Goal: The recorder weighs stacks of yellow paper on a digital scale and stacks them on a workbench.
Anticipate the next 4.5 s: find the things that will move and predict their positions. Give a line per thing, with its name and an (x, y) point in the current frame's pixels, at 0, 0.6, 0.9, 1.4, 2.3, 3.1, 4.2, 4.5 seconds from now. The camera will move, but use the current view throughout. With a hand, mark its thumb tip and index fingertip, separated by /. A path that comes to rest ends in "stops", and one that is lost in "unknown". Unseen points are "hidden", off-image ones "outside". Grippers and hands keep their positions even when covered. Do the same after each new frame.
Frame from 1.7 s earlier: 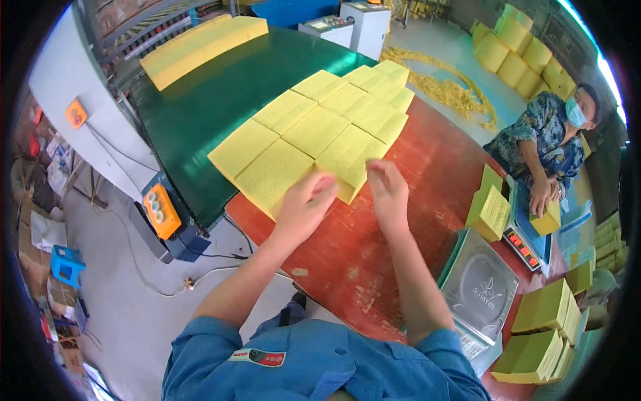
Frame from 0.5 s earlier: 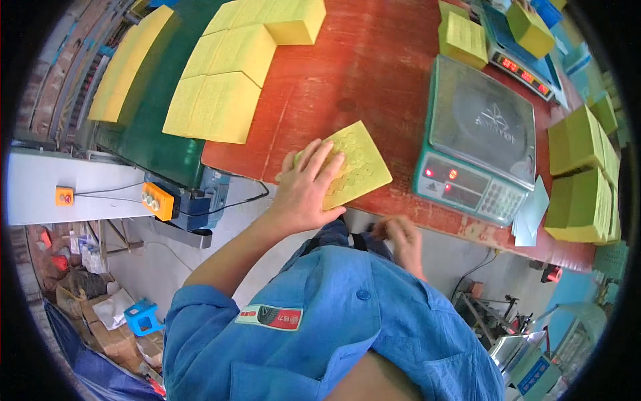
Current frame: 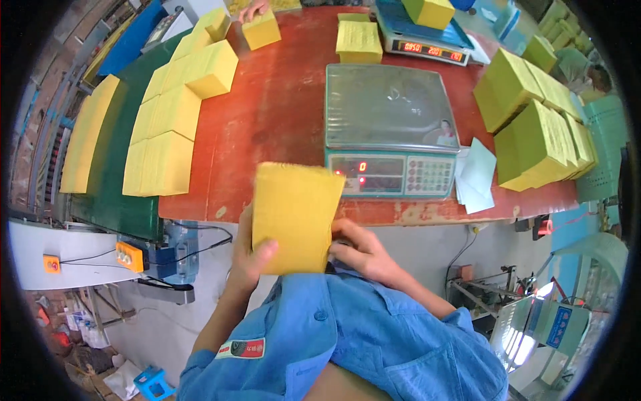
yellow paper stack: (293, 217) (390, 82) (384, 88) (390, 88) stops
yellow paper stack: (212, 68) (212, 68) (212, 68) (206, 61) (264, 190) (257, 211) (401, 47) (398, 49)
left hand: (283, 241)/(271, 201) (362, 98)/(377, 100) (341, 113)/(355, 106) (213, 68)/(204, 67) (252, 169)/(266, 151) (244, 225)/(252, 212) (376, 16)/(388, 34) (372, 13)/(380, 35)
right hand: (334, 252)/(323, 231) (392, 92)/(382, 71) (354, 100)/(349, 77) (206, 50)/(210, 38) (291, 193)/(308, 200) (278, 215)/(286, 188) (444, 52)/(427, 58) (435, 48)/(418, 56)

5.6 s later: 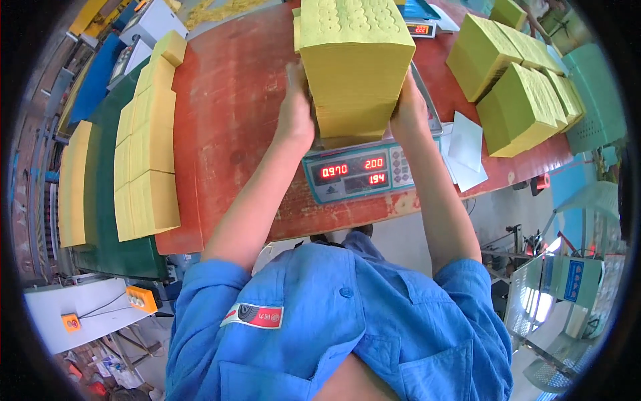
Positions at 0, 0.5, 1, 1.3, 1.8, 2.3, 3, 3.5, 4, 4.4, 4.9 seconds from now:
yellow paper stack: (353, 118) (355, 115) (355, 115) (355, 115) (360, 139) (407, 126) (467, 196) (532, 170) (557, 158) (570, 174) (571, 150)
yellow paper stack: (356, 52) (356, 66) (356, 66) (356, 66) (370, 54) (392, 76) (472, 150) (563, 178) (574, 142) (586, 154) (585, 138)
left hand: (291, 63)/(312, 56) (272, 161)/(294, 140) (256, 148)/(279, 130) (244, 83)/(267, 68) (339, 23)/(350, 36) (344, 38)/(361, 52) (459, 113)/(452, 119) (572, 165)/(564, 158) (577, 132)/(573, 113) (579, 164)/(590, 158) (577, 149)/(590, 143)
right hand: (410, 65)/(384, 59) (457, 153)/(437, 130) (467, 170)/(451, 153) (448, 141)/(432, 128) (398, 88)/(390, 73) (418, 144)/(411, 137) (466, 181)/(451, 166) (540, 202)/(533, 191) (557, 171)/(552, 165) (547, 177)/(559, 177) (556, 156)/(567, 157)

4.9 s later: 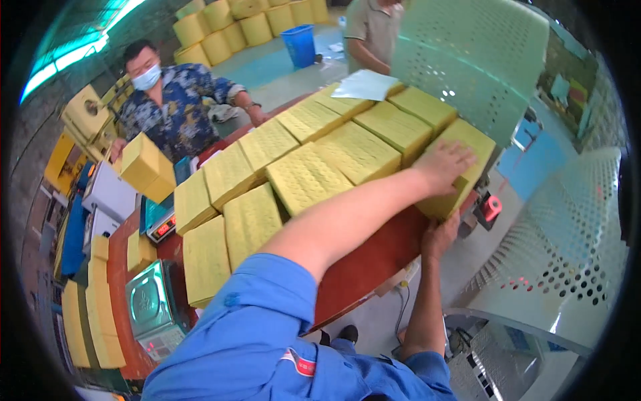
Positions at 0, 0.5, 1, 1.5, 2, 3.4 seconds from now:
yellow paper stack: (441, 202) (428, 196) stops
row of yellow paper stacks with white sheet: (270, 143) (270, 143) (270, 143) (270, 143) (294, 175) (280, 140)
left hand: (452, 191)/(474, 158) (246, 278)/(212, 202) (176, 218)/(195, 217) (180, 227)/(197, 232) unknown
right hand: (434, 217)/(454, 205) (359, 272)/(365, 252) (310, 74)/(312, 52) (390, 86)/(393, 94) (394, 92)/(401, 97) (365, 85)/(369, 90)

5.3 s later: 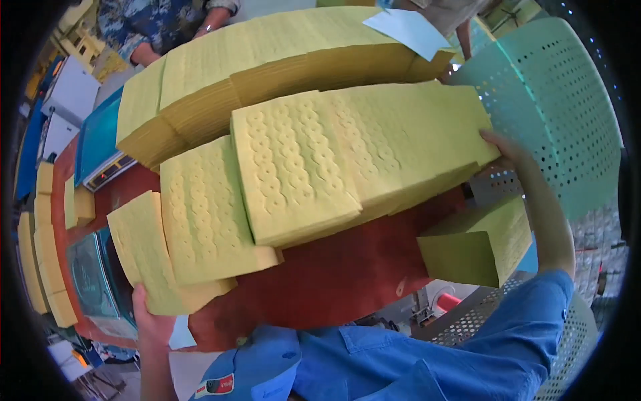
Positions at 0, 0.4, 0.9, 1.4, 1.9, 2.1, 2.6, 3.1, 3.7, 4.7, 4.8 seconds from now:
yellow paper stack: (65, 308) (65, 308) (65, 308) (65, 308) (65, 308) (65, 308) (72, 306) (88, 317) (98, 329) (76, 293) (75, 272)
row of yellow paper stacks: (301, 175) (290, 139) (244, 174) stops
left hand: (147, 288)/(159, 265) (128, 241)/(157, 223) (123, 272)/(142, 244) outside/(120, 384) (103, 390)/(98, 381) (86, 363)/(79, 357) (66, 311)/(60, 307) (82, 328)/(75, 317) (86, 329)/(79, 321) (73, 314)/(62, 297) (67, 298)/(69, 283)
right hand: (482, 132)/(470, 142) (470, 103)/(461, 112) (478, 65)/(464, 62) (107, 387)/(103, 374) (70, 347)/(70, 346) (62, 324)/(61, 321) (60, 300)/(57, 297) (75, 311)/(72, 306) (117, 347)/(118, 344) (76, 324)/(69, 320) (70, 302)/(63, 298)

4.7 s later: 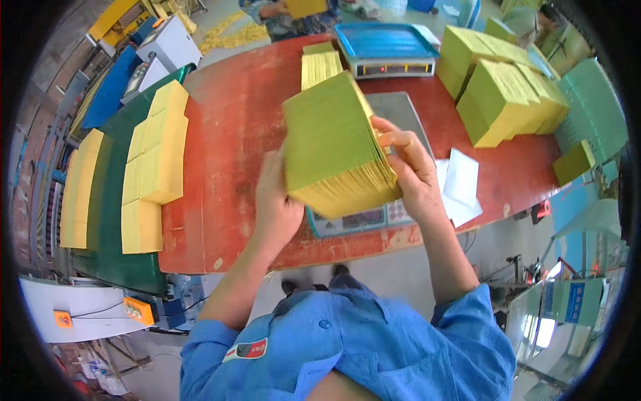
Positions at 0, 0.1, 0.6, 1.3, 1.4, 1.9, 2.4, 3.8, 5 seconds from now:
yellow paper stack: (338, 145) (358, 117) (348, 135) (350, 129) (350, 129) (350, 129) (350, 129) (350, 129) (357, 145)
yellow paper stack: (160, 177) (160, 177) (160, 177) (171, 172) (175, 170) (226, 238) (220, 257) (350, 81) (357, 81)
left hand: (306, 176)/(294, 142) (319, 143)/(330, 129) (279, 182)/(288, 170) (176, 186)/(152, 182) (179, 190)/(156, 181) (197, 249)/(201, 227) (211, 276)/(221, 264) (319, 61)/(334, 76) (310, 104)/(322, 97)
right hand: (387, 157)/(382, 144) (398, 121)/(388, 111) (330, 140)/(318, 123) (153, 160)/(149, 157) (157, 158)/(154, 156) (232, 228)/(246, 226) (231, 256)/(228, 232) (394, 101)/(381, 97) (393, 97)/(377, 93)

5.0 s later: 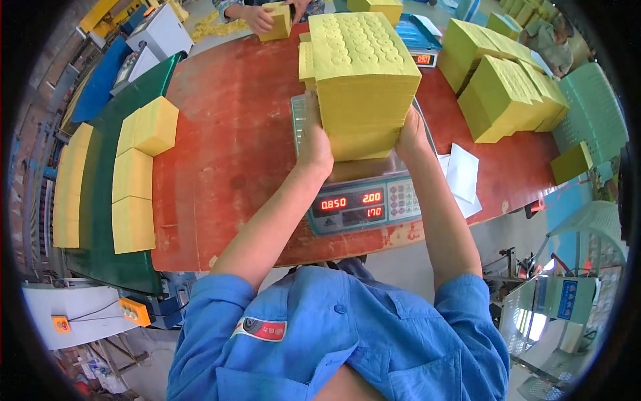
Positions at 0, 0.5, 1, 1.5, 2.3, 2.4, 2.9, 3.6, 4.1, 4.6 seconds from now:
thin bundle of yellow paper sheets: (310, 63) (310, 63) (310, 63) (310, 63) (310, 63) (310, 63) (310, 63) (310, 63) (324, 60) (323, 56)
left hand: (313, 95)/(325, 86) (306, 127)/(319, 107) (264, 235)/(296, 218) (293, 232)/(322, 228) (303, 206)/(315, 198) (288, 203)/(299, 195) (258, 138)/(272, 136) (280, 88)/(283, 82) (334, 84)/(331, 77) (331, 71)/(328, 73)
right hand: (402, 90)/(382, 84) (409, 133)/(395, 115) (429, 233)/(419, 215) (423, 258)/(414, 247) (408, 217)/(393, 215) (398, 222)/(384, 220) (344, 231)/(335, 228) (411, 234)/(402, 234) (366, 234)/(358, 232) (361, 230)/(354, 228)

